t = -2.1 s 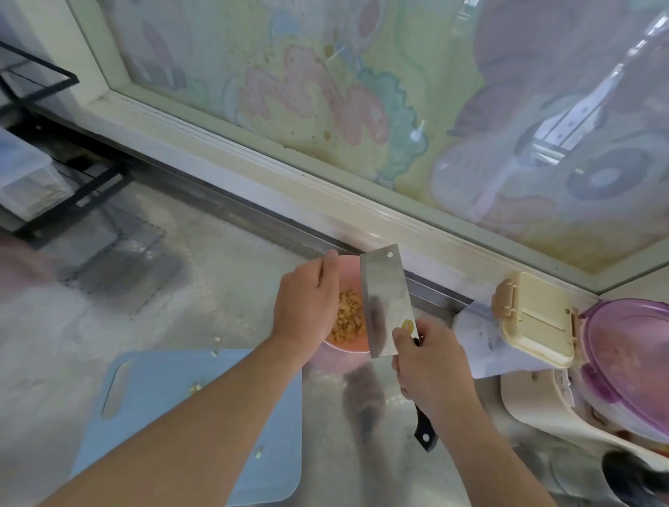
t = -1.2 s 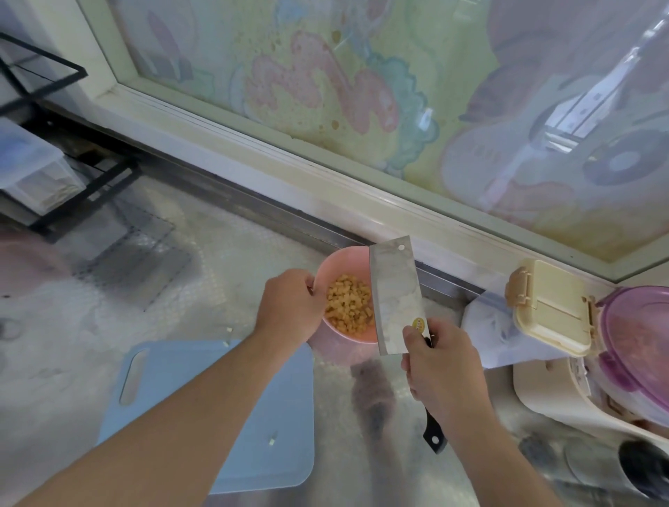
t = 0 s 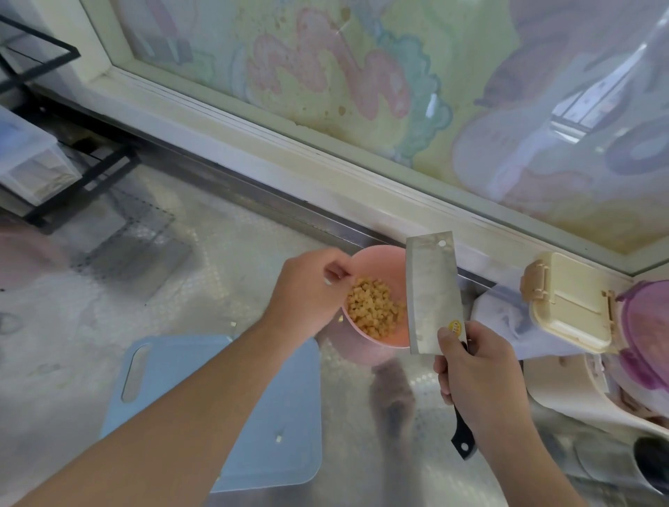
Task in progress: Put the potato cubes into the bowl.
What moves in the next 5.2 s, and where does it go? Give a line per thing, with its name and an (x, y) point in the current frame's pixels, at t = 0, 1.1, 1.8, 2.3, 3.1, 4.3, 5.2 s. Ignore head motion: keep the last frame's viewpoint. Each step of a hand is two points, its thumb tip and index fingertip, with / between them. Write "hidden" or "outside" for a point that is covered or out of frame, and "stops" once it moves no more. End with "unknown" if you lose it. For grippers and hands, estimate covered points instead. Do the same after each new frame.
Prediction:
steel cleaver with black handle: (435, 301) (440, 312) (310, 399) (311, 416) (266, 435) (218, 434) (218, 425)
bunch of diced potato cubes: hidden hidden (203, 442) (203, 442) (201, 454) (205, 417) (199, 424)
left hand: (346, 278)/(354, 272) (360, 290)/(370, 279) (229, 324)/(233, 328) (217, 344)/(235, 341) (201, 398)/(214, 359) (188, 391)/(195, 355) (165, 367)/(183, 343)
right hand: (444, 330)/(440, 352) (450, 342)/(446, 366) (324, 438)/(331, 468) (324, 456)/(325, 482) (270, 481)/outside (214, 478)/outside (212, 466)/(211, 494)

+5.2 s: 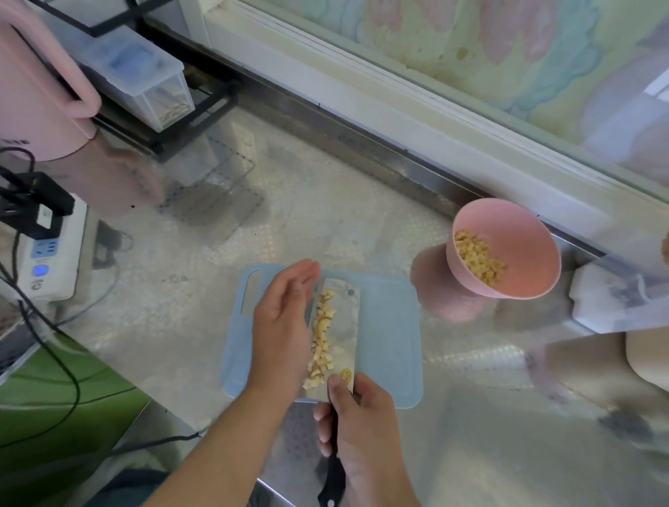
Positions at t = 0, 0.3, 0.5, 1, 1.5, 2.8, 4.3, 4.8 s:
steel cleaver with black handle: (337, 345) (361, 334) (379, 325) (353, 339) (349, 344) (543, 242) (559, 235) (562, 236)
bunch of diced potato cubes: (320, 342) (345, 329) (362, 320) (335, 341) (333, 345) (509, 240) hidden hidden
left hand: (296, 285)/(312, 266) (284, 267)/(297, 258) (284, 264)/(297, 258) (309, 302)/(320, 283) (311, 306)/(319, 289) (426, 197)/(449, 185) (526, 254)/(530, 254) (534, 249)/(530, 249)
right hand: (332, 380)/(335, 401) (357, 368)/(357, 389) (378, 360)/(376, 383) (356, 372)/(352, 392) (350, 377)/(350, 401) (541, 283)/(525, 298) (570, 267)/(559, 275) (577, 268)/(566, 282)

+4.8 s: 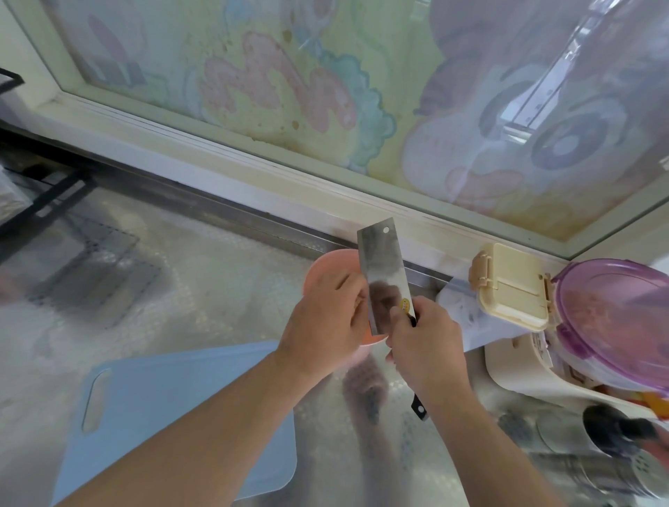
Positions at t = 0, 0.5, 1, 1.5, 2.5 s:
steel cleaver with black handle: (385, 282) (382, 282) (386, 283) (389, 298) (331, 418)
left hand: (363, 299)/(361, 299) (342, 325)/(351, 311) (354, 328)/(367, 298) (298, 293)/(310, 304) (260, 385)/(251, 341)
right hand: (402, 309)/(394, 324) (399, 308)/(390, 322) (396, 311)/(392, 329) (402, 328)/(392, 339) (346, 446)/(337, 473)

